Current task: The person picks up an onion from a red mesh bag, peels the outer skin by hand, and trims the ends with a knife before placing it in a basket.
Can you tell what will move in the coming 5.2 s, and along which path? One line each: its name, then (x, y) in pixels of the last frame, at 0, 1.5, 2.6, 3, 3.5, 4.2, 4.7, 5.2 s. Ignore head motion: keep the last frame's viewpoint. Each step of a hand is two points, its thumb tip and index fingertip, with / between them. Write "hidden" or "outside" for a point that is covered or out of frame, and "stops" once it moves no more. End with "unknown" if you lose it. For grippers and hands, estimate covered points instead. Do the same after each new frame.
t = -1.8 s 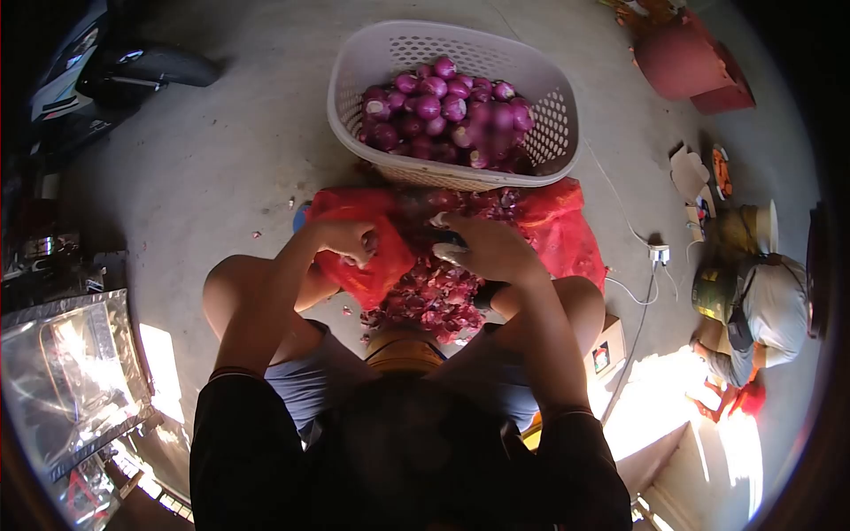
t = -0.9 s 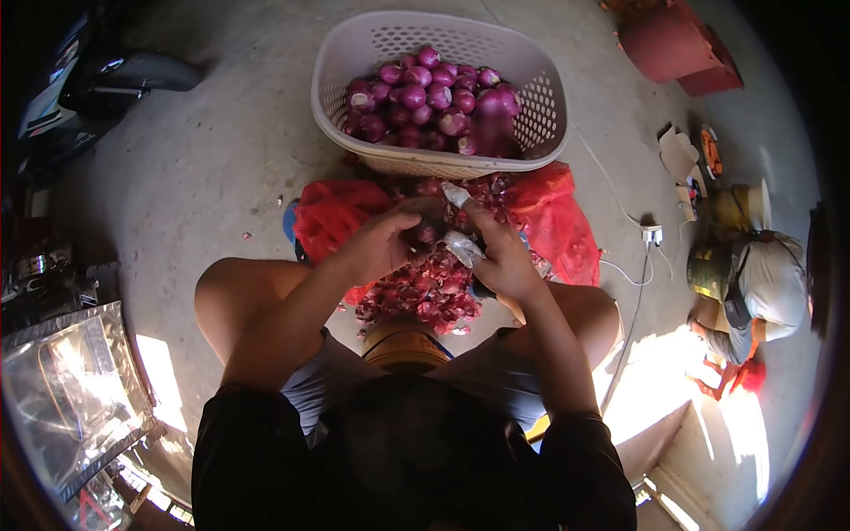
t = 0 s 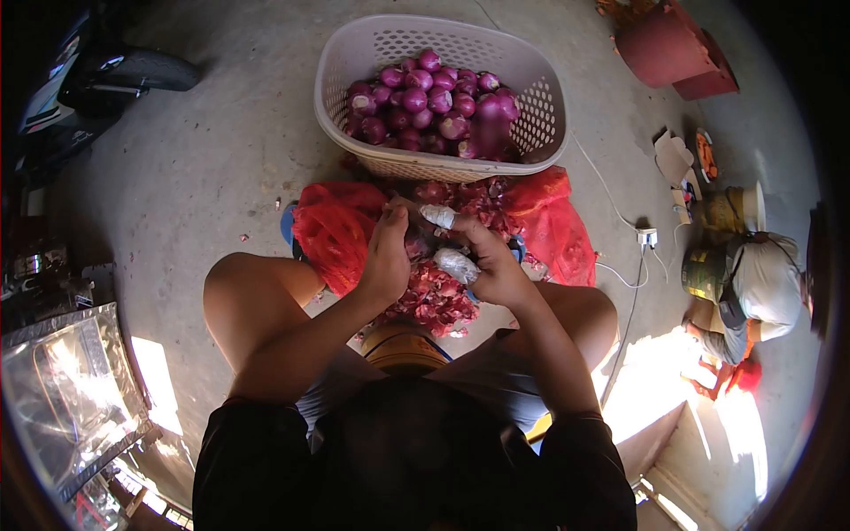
red onion: (417, 236) (420, 215) (417, 225) (435, 214) (415, 206) (423, 197) (421, 193) (414, 186)
small black-handled knife: (448, 236) (457, 220) (456, 222) (465, 208) (485, 198) (462, 218) (463, 219) (472, 217)
left hand: (395, 209)/(418, 210) (422, 220)/(409, 190) (406, 194)/(425, 200) (435, 210)/(440, 181) (401, 199)/(414, 171) (433, 212)/(423, 164) (430, 210)/(422, 163) (419, 198)/(415, 153)
right hand: (438, 266)/(434, 221) (443, 239)/(445, 201) (443, 243)/(444, 204) (465, 231)/(465, 196) (485, 218)/(482, 182) (463, 245)/(475, 184) (467, 240)/(471, 189) (467, 241)/(470, 192)

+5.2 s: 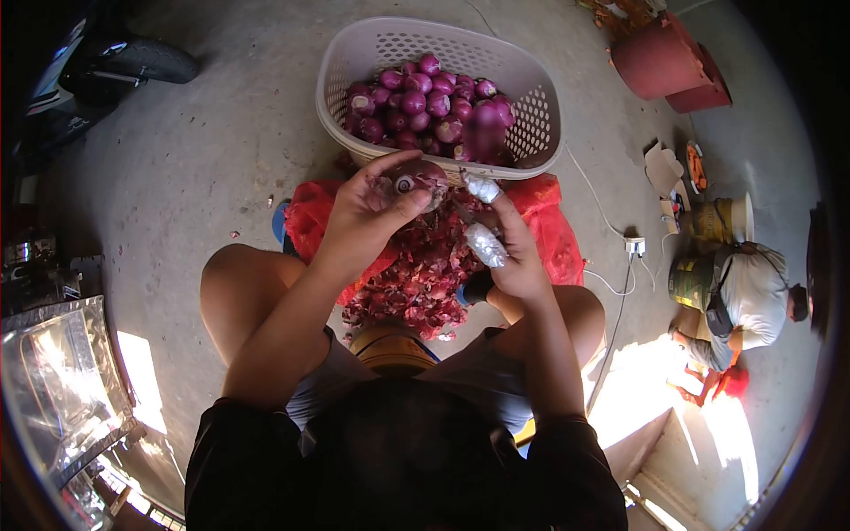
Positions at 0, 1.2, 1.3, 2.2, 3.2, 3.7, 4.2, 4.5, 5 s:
red onion: (418, 182) (426, 190) (426, 188) (428, 191) (427, 193) (434, 198) (418, 184) (416, 180) (415, 193)
small black-handled knife: (471, 215) (462, 216) (461, 215) (462, 215) (463, 214) (470, 190) (470, 210) (467, 215) (451, 209)
left hand: (424, 193)/(419, 150) (434, 207)/(415, 163) (435, 208)/(417, 163) (439, 213)/(425, 162) (439, 214)/(427, 166) (443, 222)/(434, 171) (417, 199)/(416, 150) (431, 203)/(415, 143) (420, 212)/(430, 164)
right hand: (466, 239)/(470, 191) (457, 240)/(466, 193) (458, 241)/(467, 194) (460, 243)/(462, 197) (455, 242)/(460, 199) (465, 216)/(471, 179) (459, 233)/(457, 194) (460, 230)/(461, 194) (466, 238)/(459, 205)

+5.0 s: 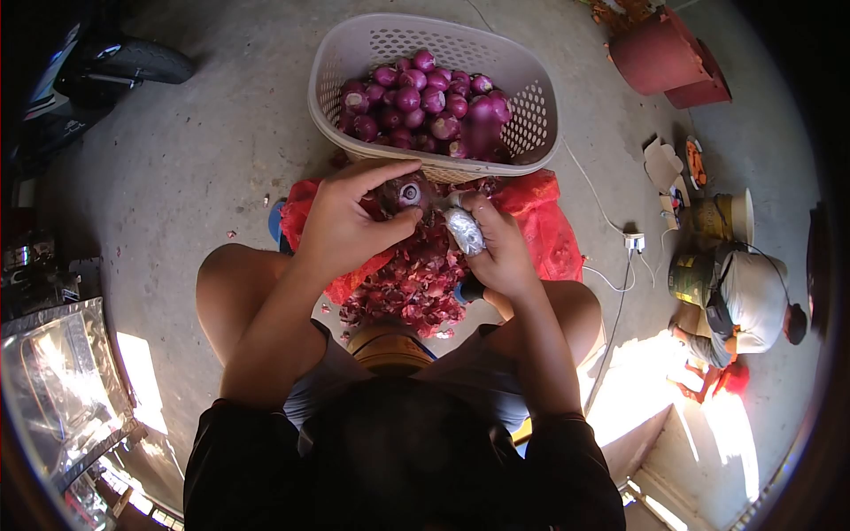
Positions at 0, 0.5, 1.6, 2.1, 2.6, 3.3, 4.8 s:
red onion: (405, 192) (404, 191) (396, 187) (399, 186) (406, 187) (407, 178) (436, 200)
small black-handled knife: (444, 208) (441, 206) (432, 204) (434, 204) (438, 202) (438, 204) (469, 225)
left hand: (410, 212)/(420, 163) (413, 211)/(415, 163) (402, 205)/(408, 158) (407, 202)/(409, 157) (391, 177)/(409, 153) (378, 160)/(412, 158) (402, 180)/(435, 167)
right hand: (459, 238)/(452, 204) (460, 242)/(450, 206) (442, 241)/(447, 203) (443, 242)/(449, 203) (442, 240)/(452, 205) (446, 246)/(454, 205) (448, 247)/(469, 189)

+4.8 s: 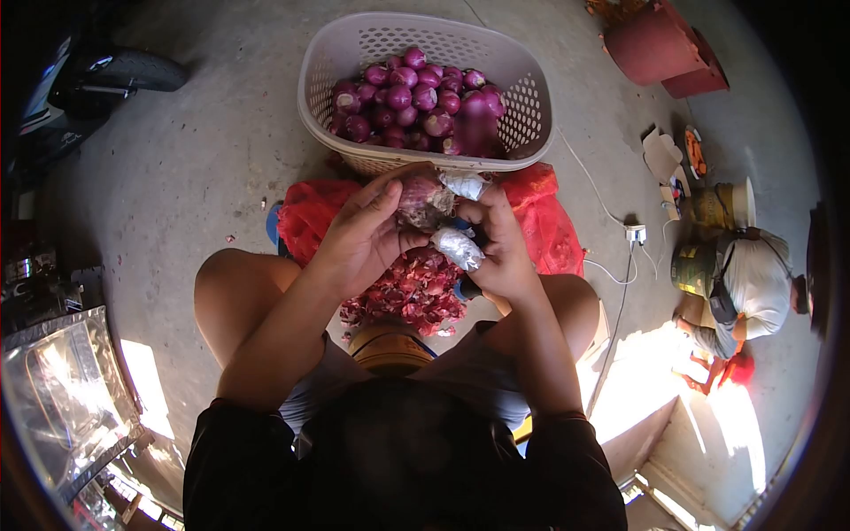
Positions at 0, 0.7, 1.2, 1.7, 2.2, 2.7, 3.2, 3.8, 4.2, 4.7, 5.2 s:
red onion: (422, 199) (419, 208) (418, 205) (422, 203) (426, 203) (417, 200) (401, 187) (398, 191) (405, 202) (405, 206) (405, 209)
small black-handled knife: (458, 223) (461, 222) (461, 208) (455, 193) (454, 189) (463, 184) (470, 181) (456, 189) (455, 200) (455, 209) (450, 213)
left hand: (386, 180)/(422, 165) (383, 181)/(424, 181) (392, 191)/(423, 171) (409, 220)/(415, 158) (423, 232)/(414, 168) (430, 228)/(424, 167) (397, 197)/(388, 147) (390, 186)/(391, 152) (401, 193)/(404, 162) (407, 194)/(413, 172) (404, 195)/(414, 175)
right hand: (438, 247)/(456, 186) (440, 243)/(451, 200) (443, 228)/(454, 193) (448, 224)/(457, 185) (449, 221)/(458, 184) (464, 206)/(474, 168) (456, 202)/(478, 169) (457, 227)/(458, 188) (446, 228)/(452, 200) (438, 234)/(450, 208) (438, 237)/(448, 213)

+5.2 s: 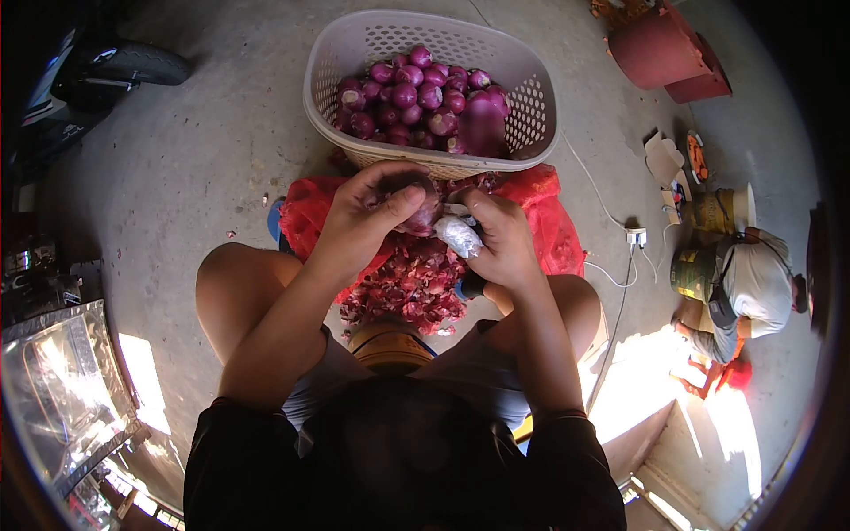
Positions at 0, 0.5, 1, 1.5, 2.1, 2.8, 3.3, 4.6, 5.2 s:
left hand: (413, 191)/(422, 171) (412, 191)/(425, 172) (425, 200)/(429, 174) (428, 205)/(429, 174) (399, 180)/(411, 163) (407, 183)/(428, 177) (405, 181)/(420, 169) (424, 204)/(401, 170) (431, 210)/(410, 172)
right hand: (445, 234)/(455, 211) (443, 245)/(454, 217) (440, 244)/(448, 224) (440, 240)/(447, 229) (444, 242)/(453, 205) (444, 245)/(450, 213) (442, 245)/(441, 223) (441, 231)/(449, 208) (450, 236)/(450, 204)

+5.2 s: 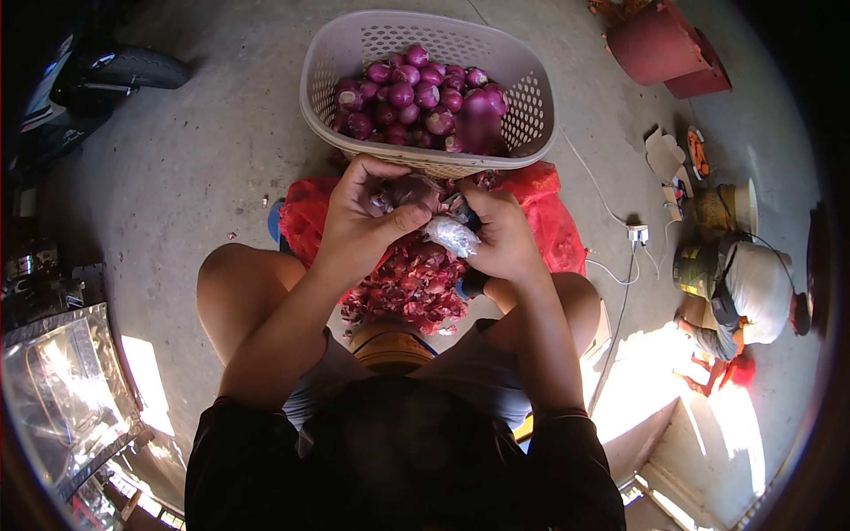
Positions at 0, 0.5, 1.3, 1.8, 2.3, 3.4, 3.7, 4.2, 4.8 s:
red onion: (410, 196) (409, 197) (399, 175) (402, 183) (409, 184) (415, 194) (414, 189) stops
small black-handled knife: (460, 210) (455, 214) (468, 194) (455, 191) (462, 193) (460, 203) (475, 201) (457, 208) (453, 214)
left hand: (423, 208)/(403, 171) (420, 204)/(402, 172) (375, 156)/(407, 149) (371, 160)/(402, 149) (387, 164)/(407, 157) (393, 174)/(420, 172) (388, 174)/(411, 157) (423, 206)/(409, 152) (428, 210)/(411, 156)
right hand: (445, 235)/(444, 202) (441, 235)/(449, 216) (466, 223)/(470, 174) (468, 224)/(458, 182) (462, 214)/(478, 153) (448, 224)/(452, 178) (463, 225)/(471, 173) (442, 234)/(462, 177) (444, 243)/(456, 190)

